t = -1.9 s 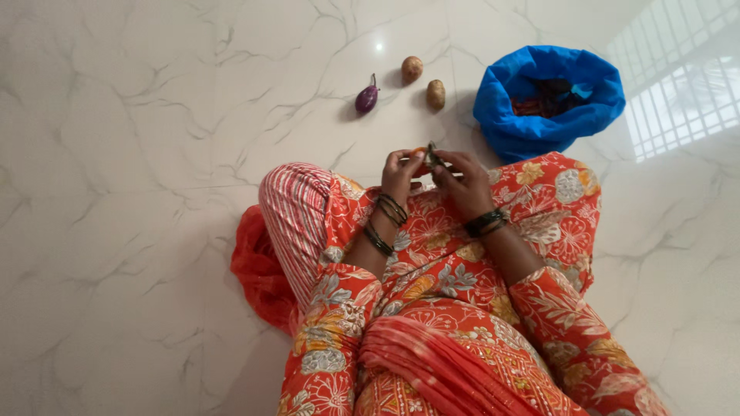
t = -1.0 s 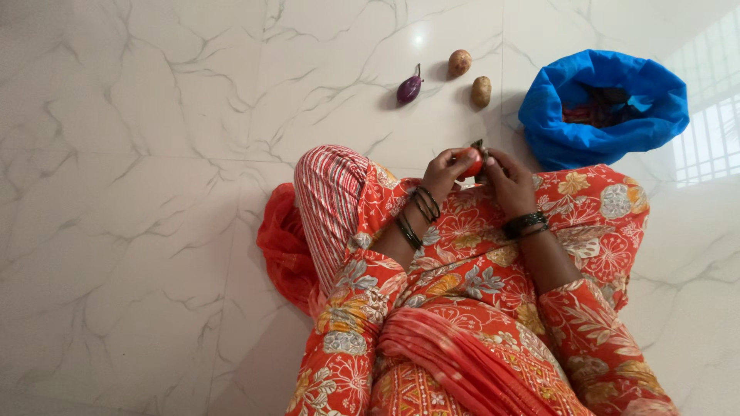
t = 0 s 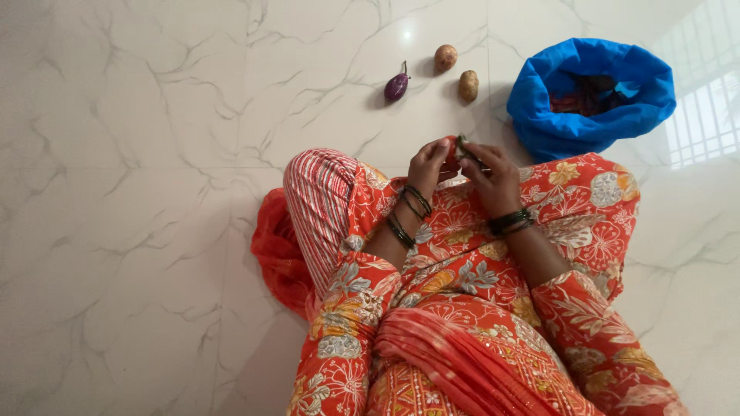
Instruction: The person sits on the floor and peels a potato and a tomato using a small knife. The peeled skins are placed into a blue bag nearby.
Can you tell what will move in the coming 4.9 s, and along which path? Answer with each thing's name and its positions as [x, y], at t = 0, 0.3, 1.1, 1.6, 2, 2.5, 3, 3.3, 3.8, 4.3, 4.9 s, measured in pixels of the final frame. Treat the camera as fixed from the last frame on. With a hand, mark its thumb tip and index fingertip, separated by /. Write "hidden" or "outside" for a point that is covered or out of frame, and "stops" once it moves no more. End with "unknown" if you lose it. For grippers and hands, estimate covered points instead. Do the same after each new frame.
red tomato: [450, 155] [457, 166] [454, 161] [446, 145] [456, 161] [444, 139] [454, 155] [461, 150] [455, 163] [444, 148] [453, 152]
left hand: [444, 140]/[453, 141] [453, 150]/[460, 159] [451, 144]/[453, 147] [442, 136]/[440, 135] [451, 144]/[455, 146] [435, 136]/[441, 128] [459, 153]/[458, 137] [460, 155]/[457, 134] [455, 147]/[459, 147] [444, 144]/[440, 134] [453, 148]/[444, 139]
right hand: [464, 162]/[467, 145] [468, 156]/[467, 143] [467, 152]/[465, 138] [464, 157]/[466, 137] [467, 155]/[466, 139] [462, 158]/[465, 138] [471, 150]/[469, 139] [484, 143]/[474, 137] [470, 150]/[470, 138] [465, 153]/[467, 137] [476, 148]/[467, 139]

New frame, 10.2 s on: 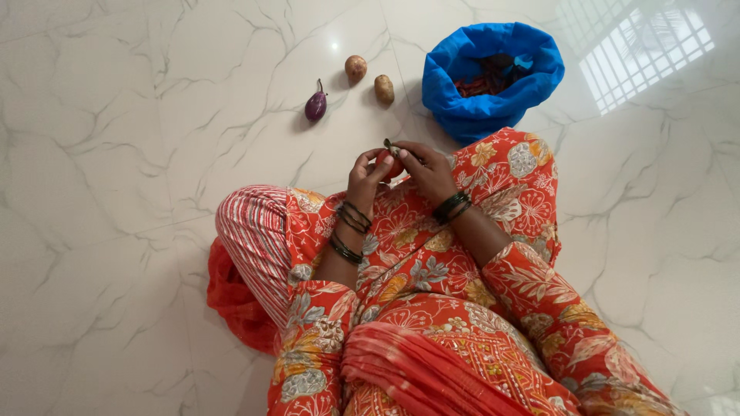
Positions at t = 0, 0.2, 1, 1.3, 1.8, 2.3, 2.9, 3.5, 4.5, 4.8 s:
red tomato: [390, 164] [386, 162] [379, 159] [380, 158] [373, 157] [384, 155] [370, 157] [368, 156] [376, 153] [390, 161]
left hand: [387, 157]/[385, 151] [385, 159]/[376, 154] [378, 155]/[368, 150] [382, 155]/[381, 147] [373, 153]/[368, 142] [383, 154]/[375, 147] [369, 151]/[364, 146] [370, 151]/[360, 146] [379, 153]/[373, 143] [390, 160]/[384, 148]
right hand: [402, 153]/[395, 144] [402, 152]/[396, 143] [398, 157]/[394, 144] [397, 161]/[394, 145] [393, 162]/[391, 144] [402, 157]/[399, 141] [393, 167]/[390, 147] [390, 167]/[389, 145] [396, 158]/[392, 144] [407, 149]/[401, 141]

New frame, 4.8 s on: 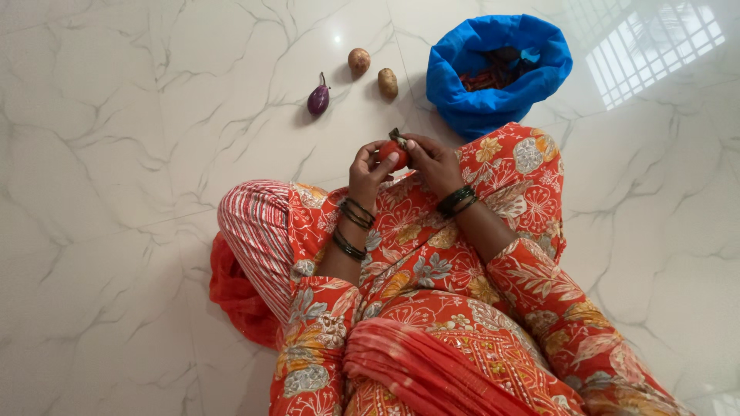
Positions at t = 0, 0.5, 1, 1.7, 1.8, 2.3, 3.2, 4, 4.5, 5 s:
red tomato: [392, 156] [379, 154] [376, 148] [375, 148] [379, 150] [380, 151] [375, 152] [384, 154] [375, 152] [382, 153]
left hand: [393, 155]/[386, 144] [383, 152]/[376, 141] [379, 146]/[367, 140] [378, 147]/[369, 139] [384, 150]/[372, 141] [379, 146]/[374, 139] [377, 146]/[373, 140] [383, 145]/[385, 142] [373, 147]/[369, 141] [381, 149]/[374, 144]
right hand: [410, 144]/[403, 136] [397, 154]/[395, 138] [398, 157]/[397, 140] [399, 156]/[397, 138] [400, 155]/[397, 139] [401, 151]/[398, 136] [397, 160]/[394, 143] [401, 155]/[397, 138] [394, 162]/[390, 141] [401, 153]/[396, 139]

